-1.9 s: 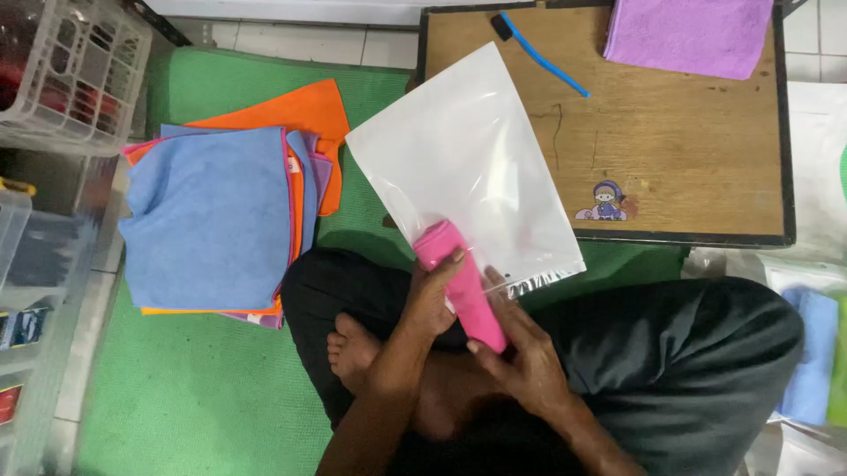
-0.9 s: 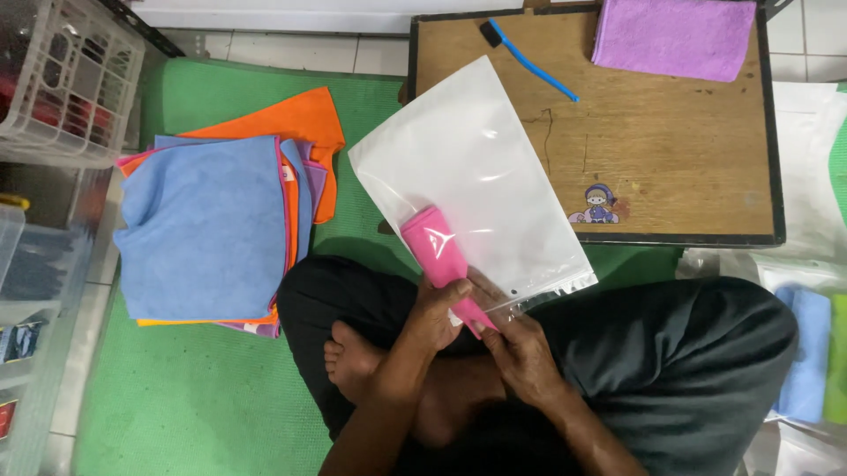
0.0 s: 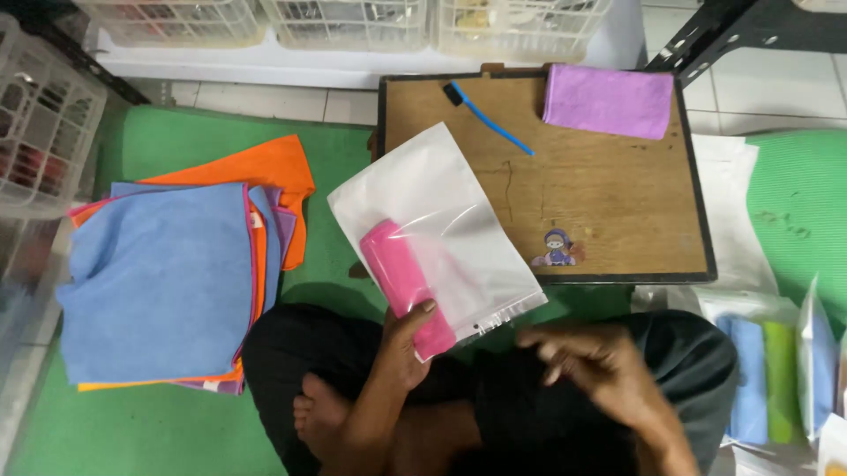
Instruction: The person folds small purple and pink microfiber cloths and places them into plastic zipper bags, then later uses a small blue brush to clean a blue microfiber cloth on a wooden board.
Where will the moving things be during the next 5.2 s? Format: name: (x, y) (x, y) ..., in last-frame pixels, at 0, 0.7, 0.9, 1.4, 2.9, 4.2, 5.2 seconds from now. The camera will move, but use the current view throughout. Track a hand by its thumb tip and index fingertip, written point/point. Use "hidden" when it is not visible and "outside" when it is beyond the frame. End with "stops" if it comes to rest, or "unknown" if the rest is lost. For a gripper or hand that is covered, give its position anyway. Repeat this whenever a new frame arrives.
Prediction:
pink microfiber cloth: (405, 287) (388, 228) (394, 225) (409, 247) stops
purple microfiber cloth: (609, 100) (598, 88) (600, 143) (607, 281) (512, 373) (501, 314) (486, 241)
white and clear plastic zipper bag: (437, 241) (413, 203) (426, 203) (431, 205) (431, 205) (425, 200) (438, 183)
left hand: (430, 305)/(425, 290) (429, 259)/(346, 229) (435, 259)/(348, 212) (583, 292)/(582, 288) (483, 343)/(471, 331) (449, 275)/(451, 255) (463, 279)/(466, 258)
right hand: (548, 355)/(532, 340) (599, 127)/(598, 104) (602, 186)/(604, 159) (598, 331)/(610, 304) (515, 415)/(519, 358) (529, 349)/(524, 307) (487, 279)/(513, 224)

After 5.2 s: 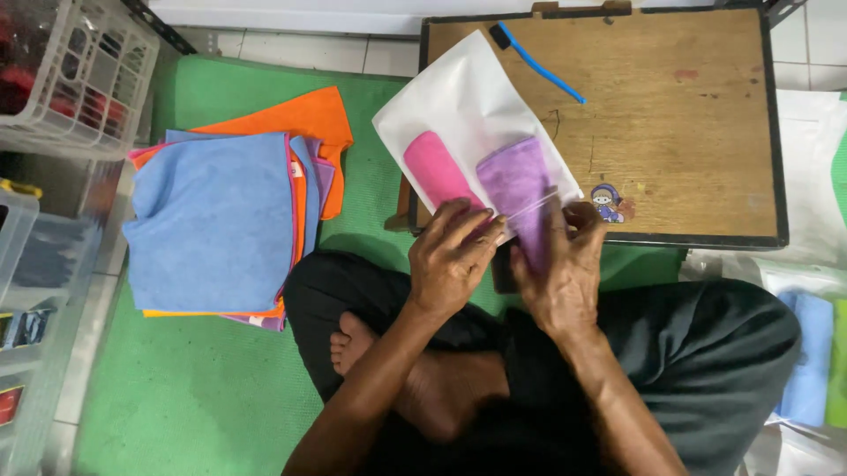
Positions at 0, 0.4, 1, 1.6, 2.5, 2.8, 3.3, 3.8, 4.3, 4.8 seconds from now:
purple microfiber cloth: (523, 198) (515, 194) (507, 193) (497, 178) (511, 170) (509, 179) (509, 193) (509, 166) (514, 189) (510, 174)
white and clear plastic zipper bag: (475, 139) (468, 148) (470, 140) (467, 144) (473, 158) (474, 167) (473, 172) (476, 154) stops
left hand: (496, 240)/(500, 218) (498, 245)/(503, 226) (498, 241)/(499, 221) (498, 242)/(499, 222) (474, 178)/(515, 148) (482, 186)/(521, 148) (489, 169)/(495, 175) (504, 208)/(491, 127) (503, 232)/(471, 119) (500, 235)/(460, 112)
right hand: (521, 242)/(553, 184) (518, 248)/(533, 208) (510, 253)/(541, 211) (508, 211)/(521, 176) (521, 206)/(518, 172) (525, 200)/(536, 171) (512, 217)/(524, 180) (517, 199)/(522, 167) (532, 252)/(548, 218) (550, 237)/(547, 215)

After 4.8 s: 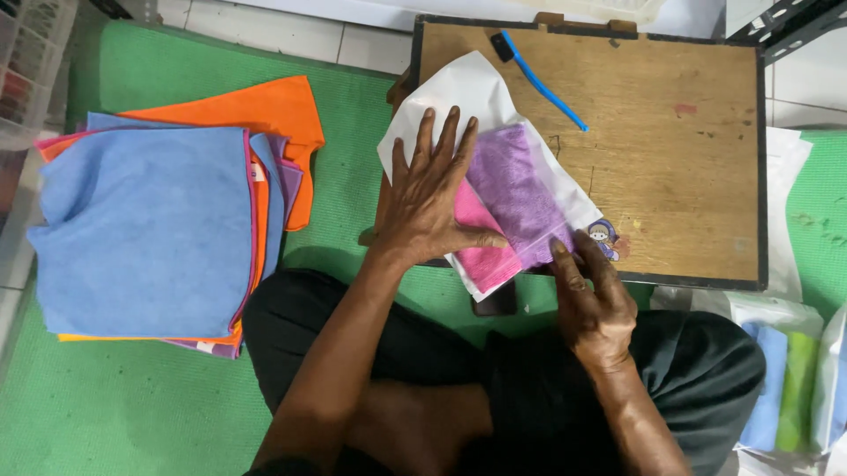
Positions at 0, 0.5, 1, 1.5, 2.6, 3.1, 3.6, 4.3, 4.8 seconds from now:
pink microfiber cloth: (475, 225) (475, 225) (475, 225) (475, 225) (475, 225) (479, 225) (481, 241) (466, 177) (467, 166)
purple microfiber cloth: (519, 196) (522, 188) (521, 187) (517, 173) (516, 171) (510, 168) (509, 189) (500, 156) (513, 160)
white and clear plastic zipper bag: (487, 175) (493, 171) (492, 173) (496, 164) (497, 175) (497, 175) (490, 198) (477, 154) (481, 154)
left hand: (505, 260)/(471, 124) (503, 254)/(466, 122) (502, 252)/(467, 120) (503, 286)/(525, 209) (512, 295)/(505, 199) (461, 186)/(410, 123) (432, 194)/(411, 169) (445, 157)/(439, 140) (445, 170)/(428, 135)
right hand: (555, 265)/(558, 244) (579, 268)/(576, 249) (567, 287)/(549, 263) (550, 282)/(537, 245) (549, 269)/(547, 248) (541, 256)/(538, 247) (534, 279)/(522, 260) (488, 252)/(469, 212) (482, 264)/(486, 225)

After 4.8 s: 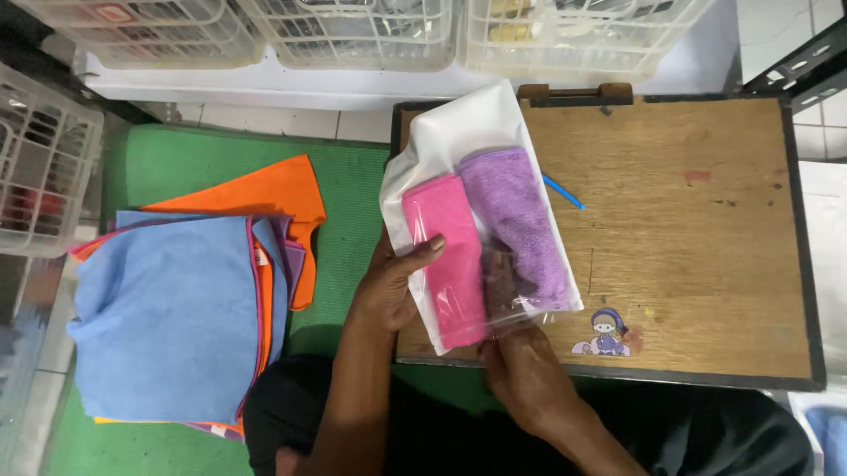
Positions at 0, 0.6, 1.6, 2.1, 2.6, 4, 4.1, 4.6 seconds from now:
pink microfiber cloth: (446, 262) (474, 300) (493, 318) (494, 313) (483, 302) (473, 247) (473, 250) (457, 242)
purple microfiber cloth: (516, 225) (507, 239) (513, 238) (524, 242) (528, 238) (529, 218) (521, 221) (512, 213)
white and clear plastic zipper bag: (480, 221) (472, 241) (485, 253) (487, 252) (488, 242) (487, 231) (482, 234) (479, 227)
left hand: (438, 247)/(424, 203) (441, 291)/(443, 248) (459, 285)/(444, 239) (441, 265)/(426, 233) (436, 256)/(411, 218) (491, 297)/(487, 270) (485, 294)/(481, 269) (474, 287)/(470, 271)
right hand: (491, 338)/(491, 298) (505, 324)/(503, 299) (493, 317)/(493, 260) (514, 327)/(504, 281) (512, 317)/(518, 280) (523, 309)/(533, 267) (534, 323)/(531, 275) (574, 296)/(574, 298)

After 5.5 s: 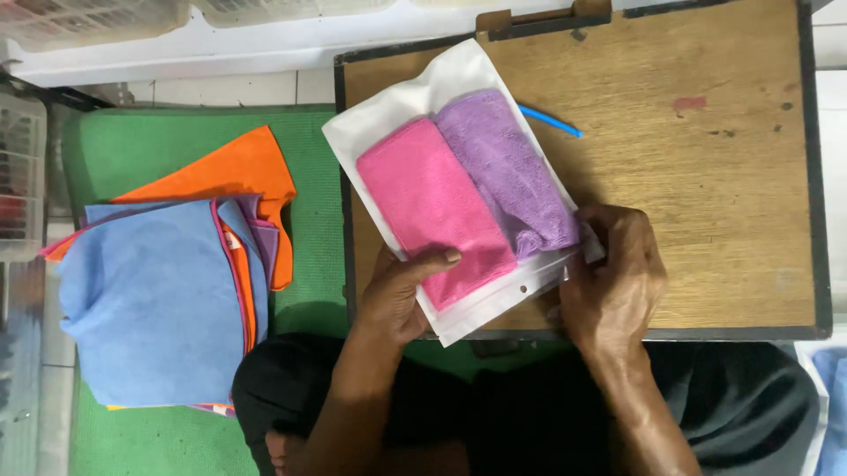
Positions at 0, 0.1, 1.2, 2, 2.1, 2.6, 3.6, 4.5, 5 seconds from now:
pink microfiber cloth: (431, 209) (431, 211) (428, 210) (419, 200) (408, 206) (381, 248) (444, 312) outside outside
purple microfiber cloth: (508, 172) (508, 173) (493, 173) (485, 168) (483, 177) (469, 247) (499, 251) outside outside
white and clear plastic zipper bag: (463, 190) (463, 190) (448, 193) (437, 190) (429, 204) (404, 252) (452, 279) outside outside
small blue brush: (540, 116) (540, 116) (540, 116) (540, 116) (504, 88) (482, 150) stops
left hand: (449, 262)/(447, 238) (448, 265)/(447, 239) (442, 260)/(440, 235) (434, 243)/(430, 215) (421, 241)/(421, 207) (380, 265)/(385, 214) (540, 262)/(573, 204) (451, 457)/(433, 441) outside
right hand: (572, 236)/(585, 213) (573, 232)/(591, 215) (518, 265)/(528, 249) (547, 260)/(539, 221) (537, 285)/(527, 243) (545, 320)/(537, 294) (619, 287)/(616, 262) outside outside

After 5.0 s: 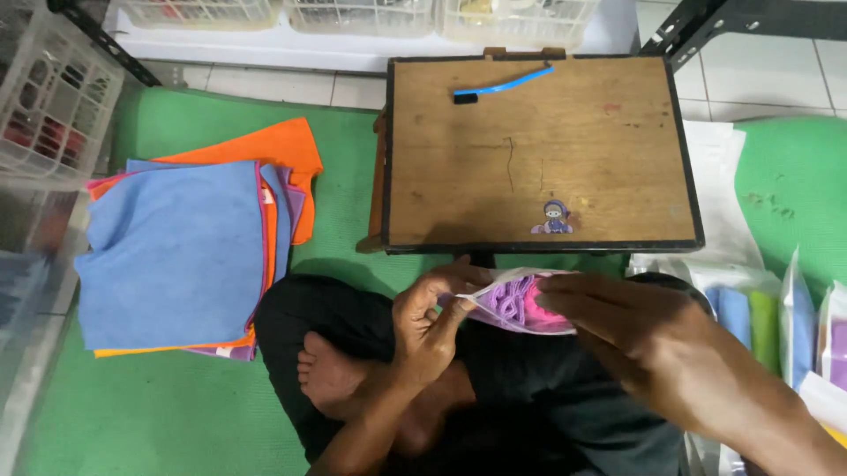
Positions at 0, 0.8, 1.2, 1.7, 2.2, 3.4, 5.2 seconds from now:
pink microfiber cloth: (543, 305) (524, 385) (516, 382) (508, 409) (495, 394) (496, 401) (498, 427)
purple microfiber cloth: (503, 301) (511, 351) (542, 353) (532, 390) (521, 377) (513, 358) (519, 386)
white and clear plastic zipper bag: (519, 301) (523, 361) (563, 363) (550, 394) (541, 384) (523, 372) (543, 397)
left hand: (472, 294)/(471, 291) (540, 347)/(533, 321) (478, 342)/(472, 313) (469, 369)/(466, 348) (455, 354)/(454, 334) (467, 374)/(465, 327) (479, 380)/(482, 351)
right hand: (581, 333)/(551, 296) (551, 399)/(535, 354) (612, 402)/(610, 369) (606, 412)/(591, 382) (610, 418)/(602, 402) (585, 365)/(576, 357) (590, 407)/(556, 427)

